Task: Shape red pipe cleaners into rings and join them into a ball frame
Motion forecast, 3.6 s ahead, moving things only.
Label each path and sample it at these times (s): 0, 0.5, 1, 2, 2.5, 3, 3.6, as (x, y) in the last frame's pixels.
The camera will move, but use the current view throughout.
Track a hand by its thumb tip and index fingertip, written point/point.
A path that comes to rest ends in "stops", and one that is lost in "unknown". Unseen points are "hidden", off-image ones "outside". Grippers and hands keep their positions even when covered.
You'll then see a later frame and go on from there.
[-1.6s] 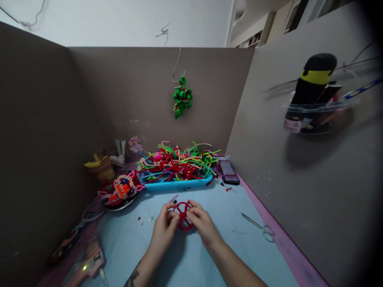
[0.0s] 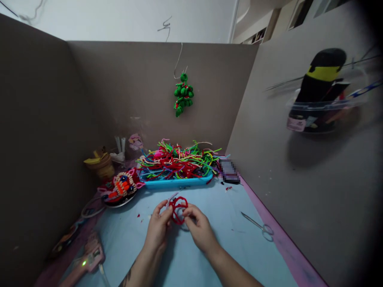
red pipe cleaner ball frame: (180, 210) (177, 207) (179, 207) (191, 228) (181, 208) stops
left hand: (174, 206)/(169, 201) (170, 204)/(167, 202) (173, 206)/(170, 200) (189, 227)/(185, 211) (177, 208)/(171, 198) (179, 210)/(171, 199) (181, 210)/(174, 204)
right hand: (183, 216)/(180, 214) (183, 217)/(183, 221) (185, 215)/(184, 211) (188, 209)/(191, 217) (192, 211)/(191, 201) (187, 215)/(182, 216) (189, 211)/(188, 207)

